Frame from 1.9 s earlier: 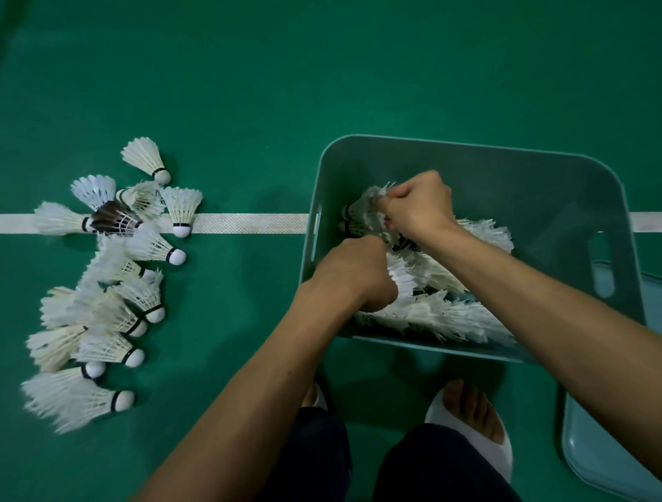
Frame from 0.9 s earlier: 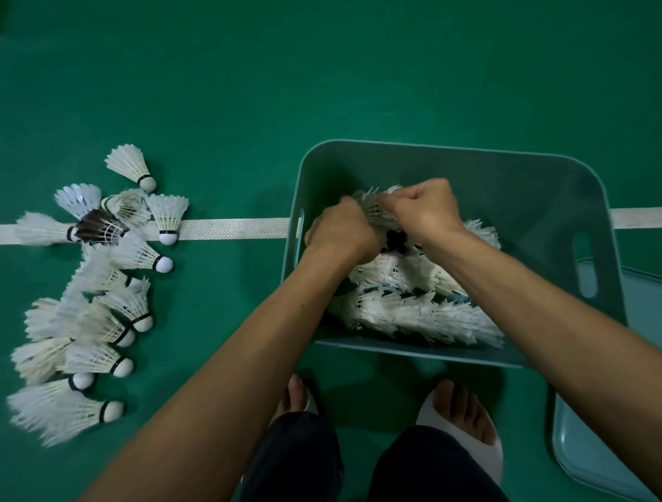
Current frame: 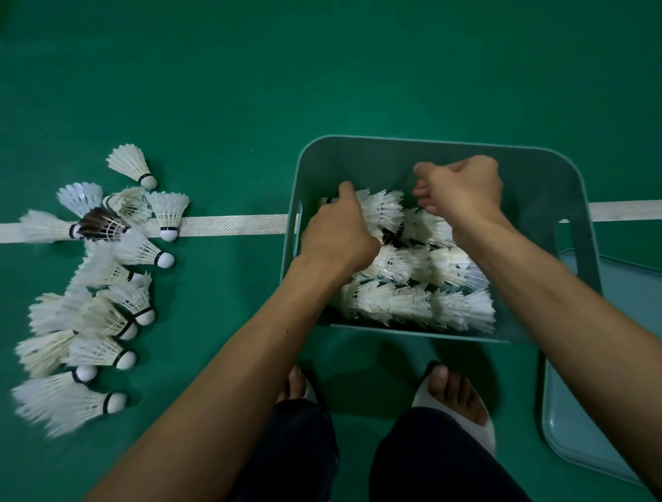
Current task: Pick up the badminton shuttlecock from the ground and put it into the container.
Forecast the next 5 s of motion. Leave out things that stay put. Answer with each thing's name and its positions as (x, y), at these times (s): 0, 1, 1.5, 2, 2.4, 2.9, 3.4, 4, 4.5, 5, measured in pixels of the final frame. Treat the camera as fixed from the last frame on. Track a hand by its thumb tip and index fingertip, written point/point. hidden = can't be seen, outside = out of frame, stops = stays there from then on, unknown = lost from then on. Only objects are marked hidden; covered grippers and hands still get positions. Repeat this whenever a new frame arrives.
white feather shuttlecock: hidden hidden hidden (161, 304) (261, 260) (449, 177) (397, 218) (400, 213) (400, 213) hidden
white feather shuttlecock: (110, 319) (110, 319) (109, 307) (127, 294) (139, 272) (359, 172) (387, 242) (429, 245) (441, 199) (413, 210)
white feather shuttlecock: hidden hidden hidden hidden hidden (342, 148) hidden hidden (406, 263) (407, 263)
left hand: (361, 238)/(354, 194) (141, 301)/(131, 289) (105, 303)/(67, 328) (111, 311)/(73, 304) (125, 285)/(114, 303) (384, 187)/(349, 208) (402, 258)/(362, 269) (449, 262)/(403, 268) (422, 314)/(390, 263) (421, 298)/(394, 247)
right hand: (419, 169)/(422, 190) (163, 283)/(169, 278) (121, 310)/(125, 285) (160, 305)/(165, 293) (122, 263)/(151, 263) (491, 166)/(490, 176) (418, 200)/(414, 208) (425, 193)/(447, 221) (450, 181)/(458, 209) (408, 188)/(443, 205)

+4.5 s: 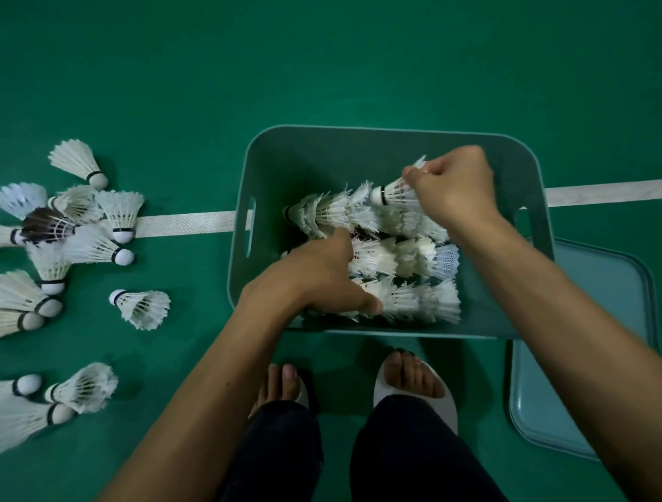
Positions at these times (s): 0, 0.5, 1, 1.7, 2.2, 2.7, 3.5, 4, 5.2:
white feather shuttlecock: (401, 189) (373, 201) (384, 198) hidden hidden hidden hidden hidden hidden
white feather shuttlecock: (366, 257) (367, 257) (409, 240) (391, 197) (391, 197) (386, 200) hidden hidden hidden
white feather shuttlecock: (141, 307) (141, 307) (141, 307) (141, 307) (141, 307) (141, 307) (141, 307) (138, 303) (96, 306)
white feather shuttlecock: (84, 388) (84, 388) (84, 388) (84, 388) (84, 388) (84, 388) (84, 388) (102, 385) (54, 380)
white feather shuttlecock: (29, 419) (29, 419) (29, 419) (29, 419) (29, 419) (29, 419) (29, 419) hidden (93, 422)
left hand: (382, 309)/(352, 258) (381, 292)/(354, 241) (433, 269)/(397, 225) (311, 219)/(313, 185) (318, 206)/(315, 197) (305, 207)/(313, 205) (208, 235)/(215, 216) (74, 383)/(50, 366) (29, 379)/(41, 403)
right hand: (409, 170)/(417, 200) (368, 179)/(402, 196) (401, 232)/(416, 250) (405, 193)/(402, 200) (402, 191)/(401, 194) (400, 196)/(404, 199) (227, 184)/(251, 217) (108, 327)/(121, 339) (73, 311)/(89, 328)

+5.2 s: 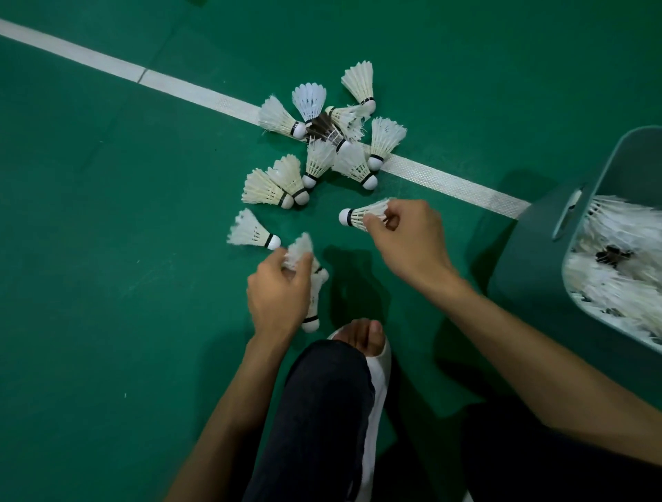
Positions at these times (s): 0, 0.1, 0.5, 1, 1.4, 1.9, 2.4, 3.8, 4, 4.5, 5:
white feather shuttlecock: (367, 216) (380, 204) (659, 111) outside outside outside hidden hidden hidden hidden hidden
white feather shuttlecock: (302, 257) (345, 232) (573, 178) outside (645, 297) outside outside outside outside outside hidden
white feather shuttlecock: (310, 303) (349, 286) (529, 252) (629, 317) (605, 306) outside outside (646, 294) outside (621, 259) hidden
left hand: (307, 249)/(300, 271) (353, 231)/(339, 255) (590, 172)/(545, 193) outside (659, 278)/(631, 289) outside outside outside/(647, 270) outside/(637, 266) (595, 261)/(581, 242) (589, 234)/(585, 224)
right hand: (368, 214)/(379, 234) (383, 202)/(395, 219) outside outside outside outside outside outside (654, 274)/(657, 289) (603, 257)/(601, 248) outside

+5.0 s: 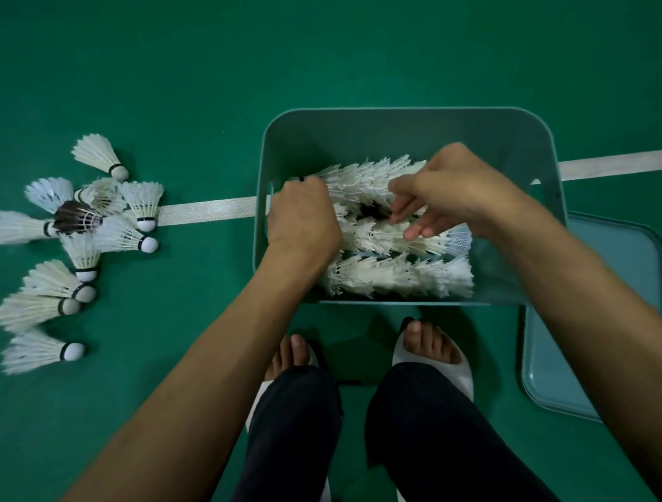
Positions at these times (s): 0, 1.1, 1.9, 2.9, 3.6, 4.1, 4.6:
white feather shuttlecock: (40, 352) (40, 352) (1, 346) (181, 142) (350, 161) (348, 172) (394, 187)
cream feather shuttlecock: (38, 309) (38, 309) (38, 309) (135, 127) (315, 147) (313, 159) (353, 168)
cream feather shuttlecock: (58, 282) (58, 282) (51, 289) (278, 128) (371, 225) (366, 217) hidden
left hand: (305, 215)/(308, 204) (143, 234)/(146, 226) (27, 333)/(37, 353) (206, 159)/(181, 196) (370, 174)/(337, 199) (366, 185)/(337, 214) (413, 205)/(366, 224)
right hand: (393, 189)/(399, 212) (141, 204)/(144, 212) (65, 286)/(30, 265) (291, 129)/(307, 111) (389, 226)/(391, 222) (358, 214)/(363, 218) (433, 167)/(419, 189)

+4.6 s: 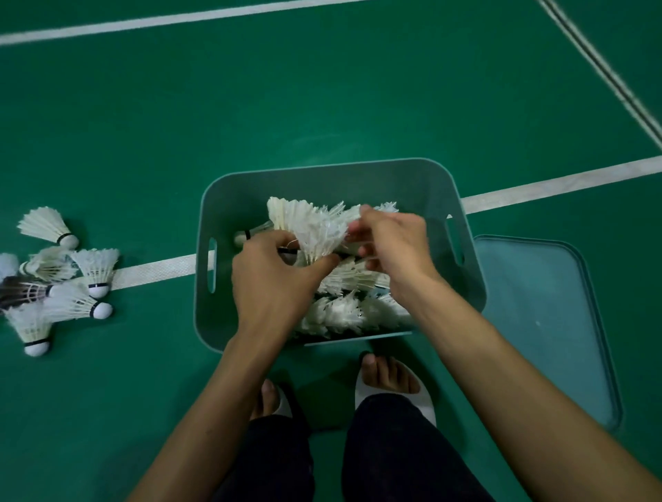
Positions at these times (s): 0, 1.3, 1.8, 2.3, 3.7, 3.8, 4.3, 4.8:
white feather shuttlecock: (323, 233) (295, 260) hidden hidden hidden hidden hidden hidden
cream feather shuttlecock: (289, 219) (266, 225) (318, 246) (360, 260) hidden hidden hidden hidden
white feather shuttlecock: (32, 328) (32, 328) (32, 328) (32, 328) (32, 328) (32, 328) (32, 328) outside
left hand: (342, 248)/(304, 268) (265, 248)/(254, 227) (320, 256)/(307, 242) (286, 283)/(282, 249) (257, 255)/(257, 219) (218, 245)/(218, 218) (39, 347)/(29, 337) (17, 329)/(17, 361)
right hand: (361, 211)/(351, 232) (317, 252)/(316, 258) (344, 200)/(352, 226) (368, 257)/(372, 259) (284, 209)/(294, 218) (237, 210)/(242, 219) (83, 293)/(87, 280) (63, 265)/(60, 275)

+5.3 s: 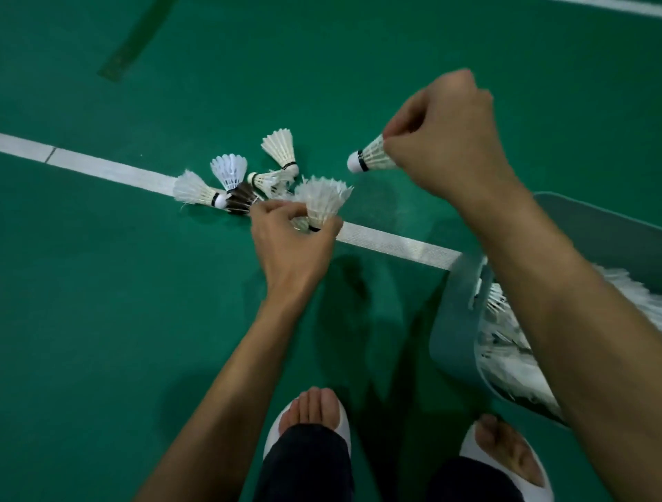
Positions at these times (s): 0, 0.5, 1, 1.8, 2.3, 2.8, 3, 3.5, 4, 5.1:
white feather shuttlecock: (373, 156) outside (640, 344) (595, 325) hidden hidden hidden hidden hidden hidden
white feather shuttlecock: (324, 201) outside (614, 325) outside (649, 305) (638, 310) (625, 316) (606, 321) (599, 345) outside
white feather shuttlecock: (303, 198) outside (619, 306) outside outside outside outside outside (642, 358) (632, 355)
left hand: (337, 215)/(316, 215) outside (636, 364)/(604, 324) outside outside/(655, 342) outside/(657, 343) (658, 352)/(629, 342) (625, 353)/(613, 352) (596, 368)/(587, 357) (575, 358)/(556, 300)
right hand: (402, 137)/(390, 130) outside outside (635, 334)/(636, 349) outside outside outside outside (656, 331)/(652, 331) outside

